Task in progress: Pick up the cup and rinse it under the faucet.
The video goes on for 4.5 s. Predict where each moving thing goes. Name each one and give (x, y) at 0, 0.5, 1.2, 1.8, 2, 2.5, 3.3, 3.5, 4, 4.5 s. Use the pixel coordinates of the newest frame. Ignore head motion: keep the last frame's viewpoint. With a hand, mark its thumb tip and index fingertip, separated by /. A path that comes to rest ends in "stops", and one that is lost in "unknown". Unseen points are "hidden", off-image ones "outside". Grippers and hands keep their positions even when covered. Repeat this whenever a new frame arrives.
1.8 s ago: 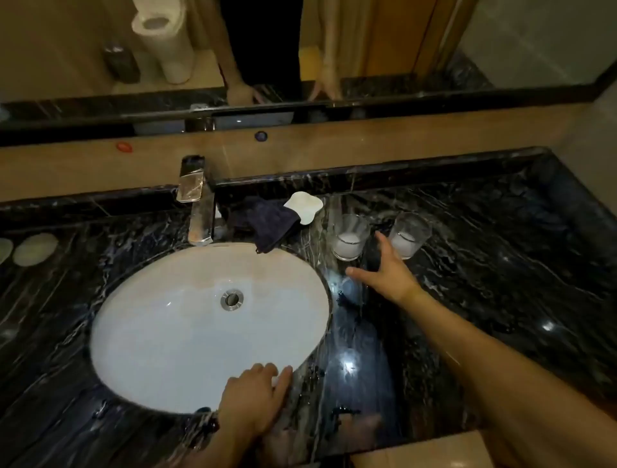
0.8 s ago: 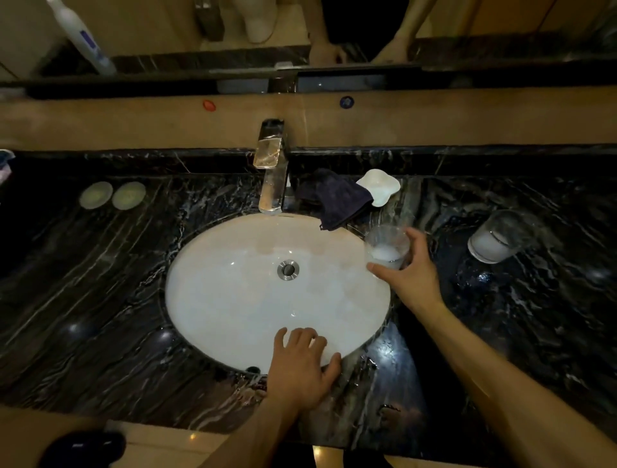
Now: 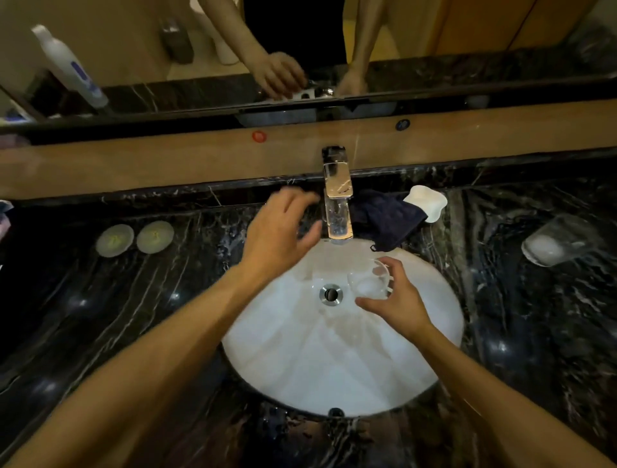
clear glass cup: (370, 281) (341, 260) (342, 265) (338, 261) (345, 270) (341, 264) (337, 274) (343, 265) (337, 267) (344, 259)
chrome faucet lever: (337, 178) (340, 178) (342, 165) (341, 165) (341, 164) (341, 166) (342, 165) (341, 165) (342, 166) (344, 172)
left hand: (318, 221)/(312, 198) (335, 194)/(337, 175) (339, 170)/(342, 155) (334, 172)/(335, 161) (336, 172)/(336, 161) (337, 171)/(337, 161) (336, 171)/(337, 162) (338, 170)/(338, 159) (338, 172)/(337, 162) (338, 181)/(335, 177)
right hand: (354, 299)/(375, 259) (328, 279)/(348, 241) (328, 285)/(349, 246) (327, 282)/(346, 246) (333, 290)/(350, 253) (336, 286)/(349, 249) (327, 293)/(340, 253) (330, 284)/(349, 247) (326, 286)/(341, 245) (332, 277)/(351, 239)

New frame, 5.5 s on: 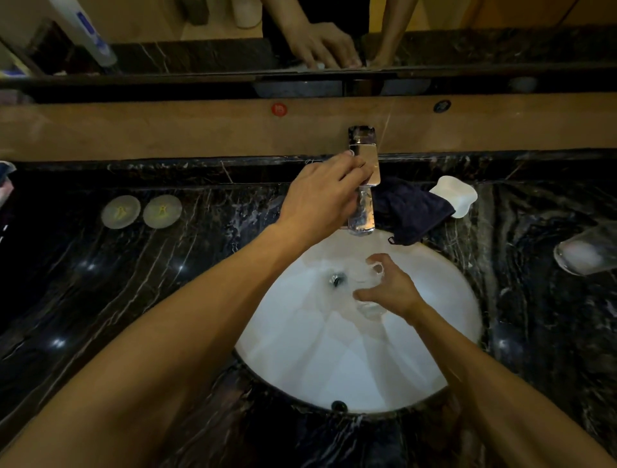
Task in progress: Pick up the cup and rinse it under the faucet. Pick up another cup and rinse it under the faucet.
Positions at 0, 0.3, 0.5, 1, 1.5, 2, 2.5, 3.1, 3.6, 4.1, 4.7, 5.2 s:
clear glass cup: (369, 287) (381, 291) (386, 290) (423, 291) (469, 291) (534, 262) (525, 250) stops
clear glass cup: (587, 252) (587, 252) (587, 252) (587, 252) (587, 252) (587, 252) (587, 252) (591, 246) (585, 264) (482, 341) (374, 273) (362, 245)
left hand: (351, 192)/(362, 166) (348, 199)/(364, 166) (346, 224)/(357, 174) (358, 413)/(333, 395) (447, 414)/(422, 380) (460, 411)/(422, 384) (453, 409)/(419, 390) (462, 445)/(472, 393) (452, 457)/(470, 404) (455, 459)/(474, 411) (358, 200)/(365, 167) (364, 183)/(366, 169)
right hand: (353, 295)/(367, 262) (365, 302)/(373, 264) (369, 303)/(375, 262) (407, 314)/(385, 276) (458, 314)/(483, 268) (514, 274)/(553, 238) (509, 268)/(558, 237) (587, 264)/outside (588, 273)/outside (480, 375)/(505, 325) (347, 291)/(375, 255) (343, 259)/(368, 223)

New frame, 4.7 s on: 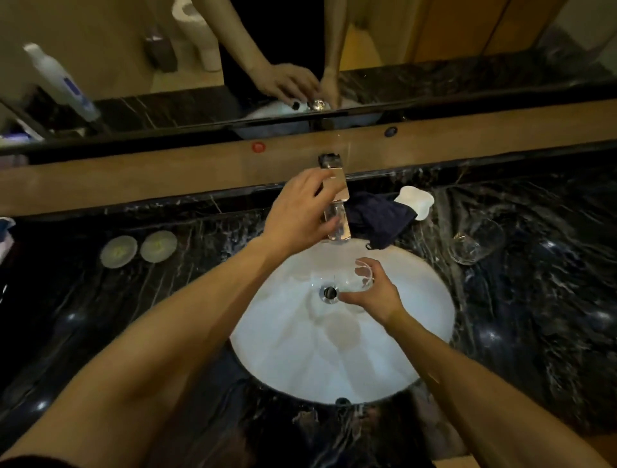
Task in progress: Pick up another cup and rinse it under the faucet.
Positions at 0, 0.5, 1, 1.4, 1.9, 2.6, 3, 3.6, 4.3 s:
clear glass cup: (358, 277) (344, 252) (348, 255) (344, 262) stops
left hand: (333, 215)/(336, 187) (336, 200)/(337, 188) (338, 179)/(336, 170) (338, 178)/(336, 168) (337, 178)/(334, 170) (287, 265)/(281, 252) (255, 328)/(248, 301) stops
right hand: (336, 294)/(355, 260) (328, 266)/(345, 233) (333, 272)/(348, 238) (334, 282)/(343, 246) (336, 279)/(342, 241) (331, 279)/(343, 243) (329, 277)/(346, 242) (328, 276)/(346, 242) (323, 278)/(344, 246)

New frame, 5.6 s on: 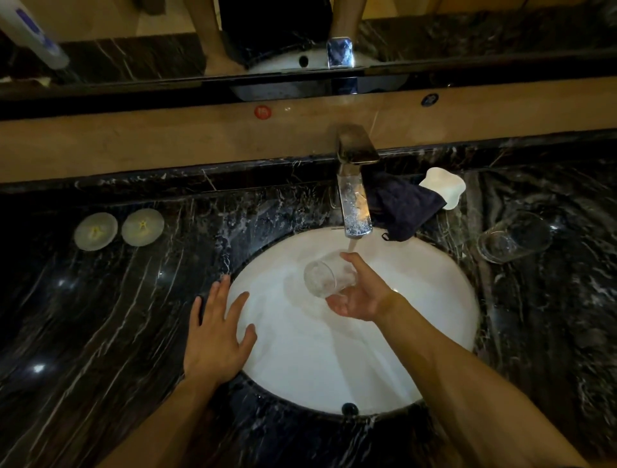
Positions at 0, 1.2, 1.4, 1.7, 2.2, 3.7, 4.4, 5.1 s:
clear glass cup: (330, 275) (356, 246) (355, 254) (354, 255) (377, 297) (514, 337) outside outside
chrome faucet lever: (358, 147) (360, 147) (360, 149) (358, 163) stops
left hand: (250, 325)/(242, 295) (356, 183)/(360, 148) (357, 178)/(361, 151) (345, 206)/(354, 178) (262, 354)/(259, 325) (446, 414)/(447, 368) (520, 400)/(517, 355) (523, 387)/(520, 349)
right hand: (335, 255)/(330, 271) (336, 257)/(366, 220) (335, 266)/(362, 226) (334, 268)/(358, 231) (356, 304)/(380, 266) (481, 347)/(517, 302) (587, 269)/outside (580, 256)/outside

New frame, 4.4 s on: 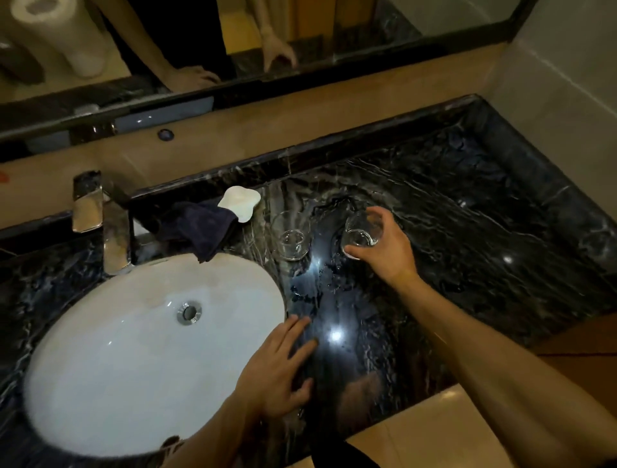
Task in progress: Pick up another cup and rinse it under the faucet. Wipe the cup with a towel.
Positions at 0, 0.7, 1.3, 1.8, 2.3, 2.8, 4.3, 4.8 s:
clear glass cup: (292, 236) (292, 236) (292, 236) (292, 236) (274, 252) (272, 285) (248, 299) (240, 293)
clear glass cup: (362, 233) (358, 221) (350, 226) stops
dark navy towel: (200, 228) (200, 228) (207, 225) (211, 229) (198, 223) (226, 267) (245, 305) (232, 299)
left hand: (313, 383)/(316, 341) (310, 370)/(313, 335) (209, 255)/(209, 215) (202, 248)/(207, 213) (200, 234)/(192, 212) (230, 280)/(221, 244) (218, 318)/(249, 296) (212, 327)/(225, 315)
right hand: (344, 249)/(368, 211) (340, 239)/(363, 198) (320, 258)/(357, 225) (269, 251)/(304, 216) (254, 275)/(269, 230) (249, 308)/(256, 249) (233, 336)/(219, 270) (227, 334)/(214, 263)

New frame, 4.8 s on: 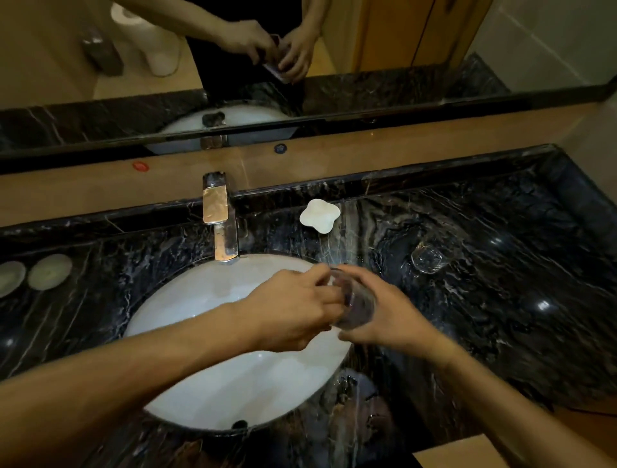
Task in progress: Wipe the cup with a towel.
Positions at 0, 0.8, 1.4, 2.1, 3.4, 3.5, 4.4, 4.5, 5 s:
clear glass cup: (349, 300) (374, 302) (361, 277) (370, 289) (382, 272) (377, 268) (373, 248) (371, 251) (362, 244)
dark navy towel: (351, 304) (372, 302) (365, 280) (369, 289) (322, 239) (337, 240) (353, 224) (354, 232) (340, 220)
left hand: (329, 326)/(339, 317) (345, 309)/(350, 310) (361, 304)/(367, 294) (358, 314)/(362, 307) (330, 236)/(327, 224) (340, 242)/(333, 226) (354, 232)/(343, 209) (349, 225)/(347, 212) (339, 217)/(333, 197)
right hand: (337, 335)/(332, 270) (373, 343)/(340, 284) (351, 301)/(352, 250) (361, 324)/(340, 262) (357, 264)/(381, 237) (377, 242)/(374, 235) (352, 221)/(367, 216) (355, 222)/(364, 219) (368, 208)/(351, 209)

